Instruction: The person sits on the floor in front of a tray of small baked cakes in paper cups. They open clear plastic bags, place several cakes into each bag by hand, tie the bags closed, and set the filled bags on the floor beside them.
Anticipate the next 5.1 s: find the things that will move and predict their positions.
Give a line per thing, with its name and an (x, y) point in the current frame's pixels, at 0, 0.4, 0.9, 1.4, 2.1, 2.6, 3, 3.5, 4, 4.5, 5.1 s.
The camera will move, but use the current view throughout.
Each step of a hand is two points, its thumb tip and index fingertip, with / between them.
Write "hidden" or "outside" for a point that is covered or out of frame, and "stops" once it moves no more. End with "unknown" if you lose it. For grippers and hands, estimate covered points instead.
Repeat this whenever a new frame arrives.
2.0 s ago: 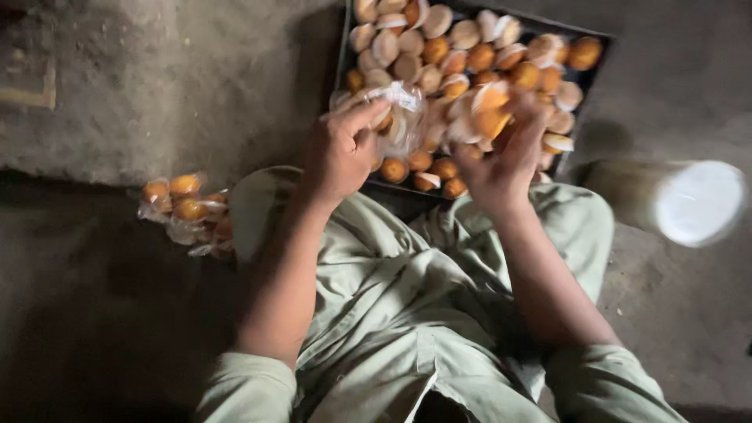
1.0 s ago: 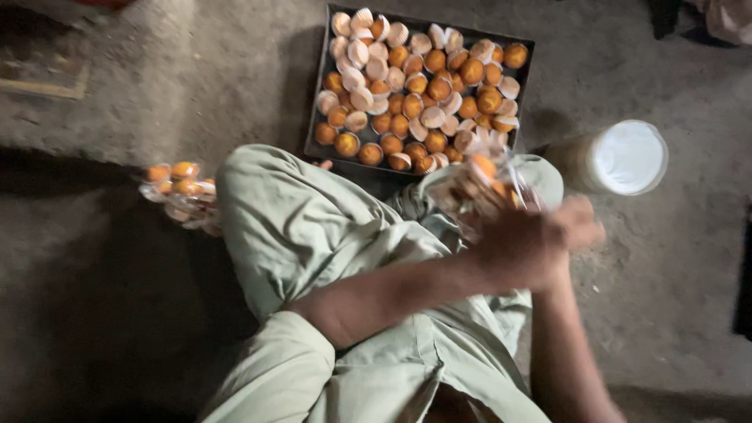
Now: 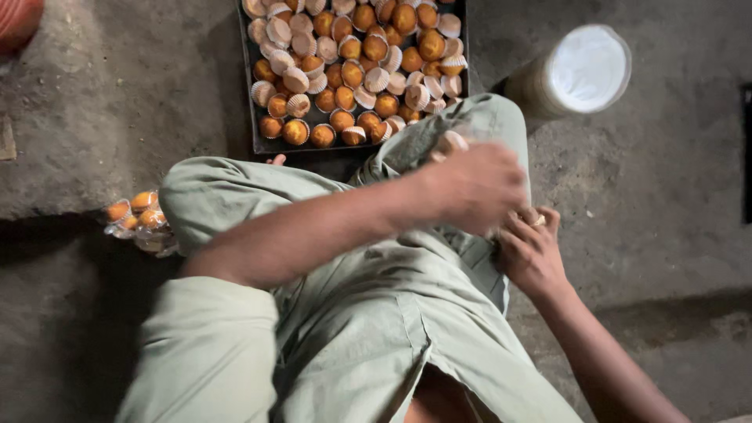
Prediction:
clear plastic bag of cakes: (456, 153) (432, 184) (389, 238) (444, 150) (466, 170) (471, 175) (448, 192) (160, 239) (209, 225) (219, 228) (163, 236)
clear plastic bag of cakes: (135, 214) (135, 214) (135, 214) (135, 214) (135, 214) (135, 214) (135, 214) (135, 214) (135, 214) (170, 210) (114, 246)
left hand: (488, 205)/(488, 200) (418, 183)/(426, 163) (379, 254)/(379, 269) (431, 188)/(432, 187) (477, 205)/(495, 162) (481, 207)/(497, 192) (435, 172)/(436, 172) (116, 240)/(129, 240) (207, 220)/(187, 220) (186, 199)/(138, 197) (71, 231)/(57, 236)
right hand: (501, 241)/(493, 231) (463, 204)/(462, 177) (424, 250)/(414, 240) (447, 200)/(442, 163) (497, 185)/(500, 183) (497, 223)/(481, 195) (484, 176)/(480, 160) (439, 155)/(444, 149) (418, 175)/(407, 162) (249, 268)/(238, 260) (199, 272)/(200, 267)

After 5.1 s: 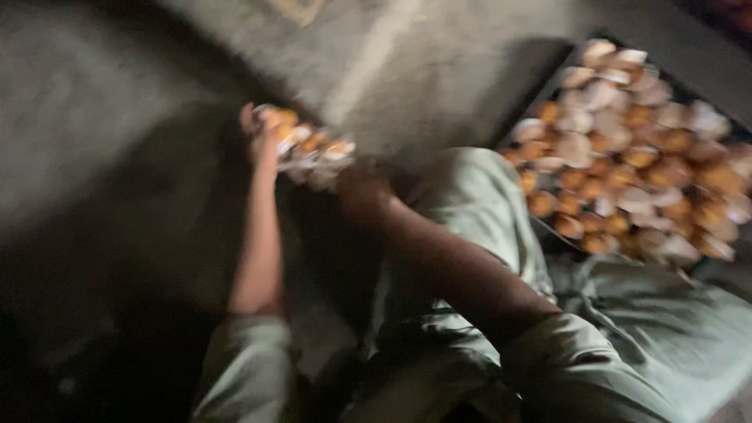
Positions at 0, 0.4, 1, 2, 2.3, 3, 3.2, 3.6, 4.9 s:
clear plastic bag of cakes: (280, 132) (260, 123) stops
stack of empty clear plastic bags: hidden hidden hidden outside (611, 285) (554, 204) (511, 210) (509, 219) (543, 261)
clear plastic bag of cakes: hidden hidden hidden hidden hidden (514, 126) (491, 121) (485, 132) (572, 233)
left hand: (264, 97)/(245, 87) (484, 182)/(495, 137) (526, 254)/(547, 238) (545, 262)/(563, 247) (592, 249)/(610, 220) (486, 117)/(478, 73) (467, 103)/(465, 61) (522, 167)/(525, 165) (563, 179)/(553, 185)
right hand: (327, 209)/(328, 204) (506, 235)/(509, 225) outside outside (711, 304)/(708, 302) (575, 264)/(583, 241) (519, 249)/(521, 249) (518, 237)/(530, 235) (670, 255)/(677, 251)

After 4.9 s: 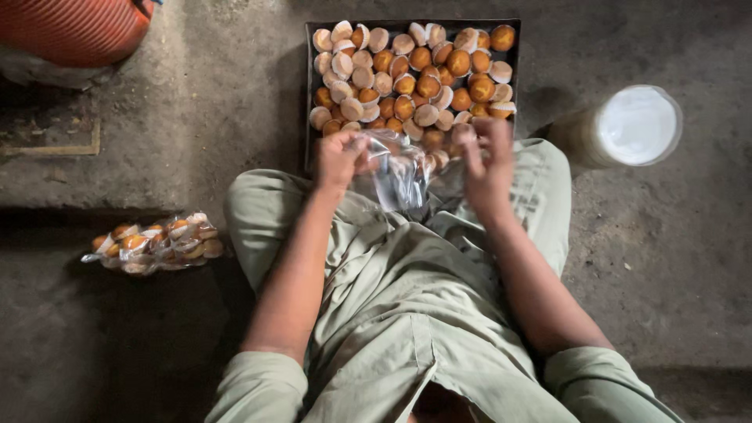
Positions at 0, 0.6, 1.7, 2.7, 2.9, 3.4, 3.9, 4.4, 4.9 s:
clear plastic bag of cakes: (399, 168) (382, 182) (406, 178) (353, 58) (348, 62) (401, 82) (419, 95) (409, 107) (396, 143)
handful of small cakes in paper cups: hidden hidden hidden (429, 95) (419, 110) (430, 123) (435, 142) (441, 149) (480, 148)
left hand: (368, 135)/(367, 144) (376, 155)/(373, 158) (414, 195)/(419, 189) (360, 106)/(355, 81) (363, 107)/(358, 88) (404, 114)/(409, 99) (417, 136)/(422, 125) (413, 141)/(428, 128) (388, 148)/(379, 149)
right hand: (463, 137)/(469, 131) (403, 176)/(408, 172) (414, 199)/(405, 166) (420, 111)/(425, 92) (410, 125)/(416, 97) (422, 130)/(445, 109) (433, 155)/(453, 132) (418, 175)/(457, 134) (453, 169)/(490, 125)

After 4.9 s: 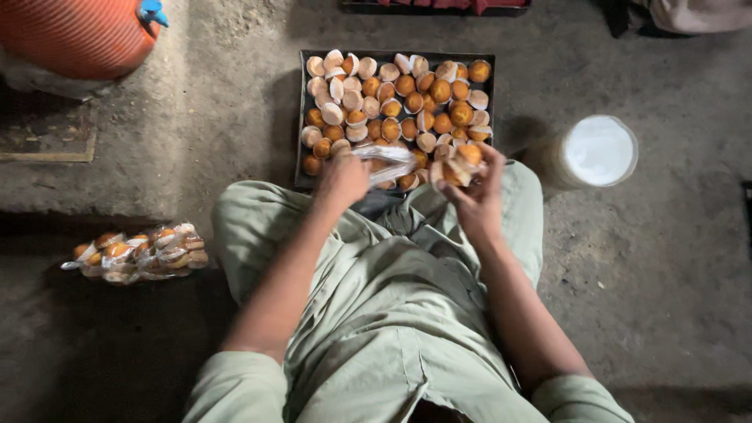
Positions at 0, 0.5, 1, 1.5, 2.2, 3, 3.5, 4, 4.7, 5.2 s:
clear plastic bag of cakes: (383, 162) (402, 179) (426, 190) (422, 155) (331, 104) (340, 107) (347, 119) (393, 158) (451, 161) (486, 218)
handful of small cakes in paper cups: (459, 165) (410, 175) (427, 205) hidden hidden hidden hidden hidden hidden hidden
handful of small cakes in paper cups: hidden hidden hidden hidden (420, 153) (440, 135) (436, 128) (396, 156) hidden hidden
left hand: (375, 166)/(367, 167) (391, 184)/(424, 163) (424, 160)/(453, 148) (399, 161)/(422, 146) (307, 110)/(314, 85) (315, 110)/(322, 85) (323, 115)/(333, 97) (374, 155)/(399, 133) (511, 182)/(534, 181) (566, 253)/(577, 251)
right hand: (435, 184)/(468, 144) (415, 197)/(408, 172) (409, 184)/(400, 177) (404, 178)/(393, 174) (414, 165)/(419, 155) (427, 145)/(441, 127) (426, 143)/(436, 115) (398, 175)/(400, 143) (496, 215)/(481, 200) (513, 244)/(521, 216)

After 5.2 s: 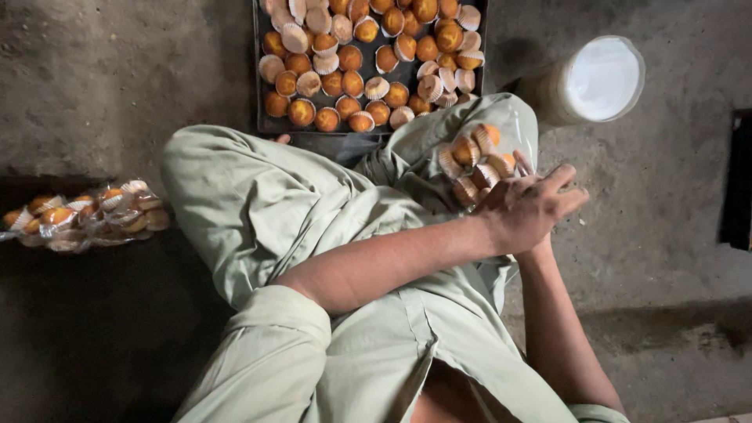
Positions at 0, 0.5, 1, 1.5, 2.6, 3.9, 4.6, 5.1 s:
clear plastic bag of cakes: (475, 162) (476, 159) (468, 148) (507, 178) (388, 208) (481, 176) (413, 184) (129, 189)
left hand: (557, 198)/(569, 196) (555, 199)/(570, 203) (533, 192)/(537, 194) (479, 183)/(486, 175) (372, 226)/(380, 239) (479, 207)/(511, 176) (396, 158)/(400, 160) (94, 187)/(116, 182)
right hand: (502, 190)/(512, 159) (492, 198)/(503, 162) (497, 212)/(497, 189) (505, 224)/(500, 211) (426, 223)/(412, 197) (489, 221)/(479, 190) (447, 193)/(426, 166) (411, 178)/(403, 164)

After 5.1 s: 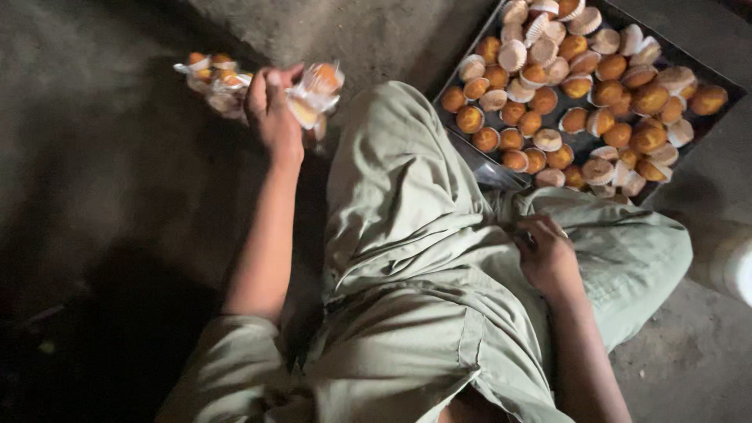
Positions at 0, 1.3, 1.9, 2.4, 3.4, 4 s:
clear plastic bag of cakes: (310, 96) (303, 124) stops
clear plastic bag: hidden (519, 178) (501, 162) (512, 190) outside (543, 99)
left hand: (274, 73)/(289, 79) (529, 153)/(529, 157) (505, 161)/(492, 156) (487, 195)/(521, 177) (509, 81)/(508, 45) (520, 140)/(536, 122)
right hand: (520, 233)/(521, 217) (528, 191)/(531, 187) (498, 194)/(506, 190) (540, 174)/(554, 171) (564, 160)/(579, 141) (556, 133)/(565, 118)

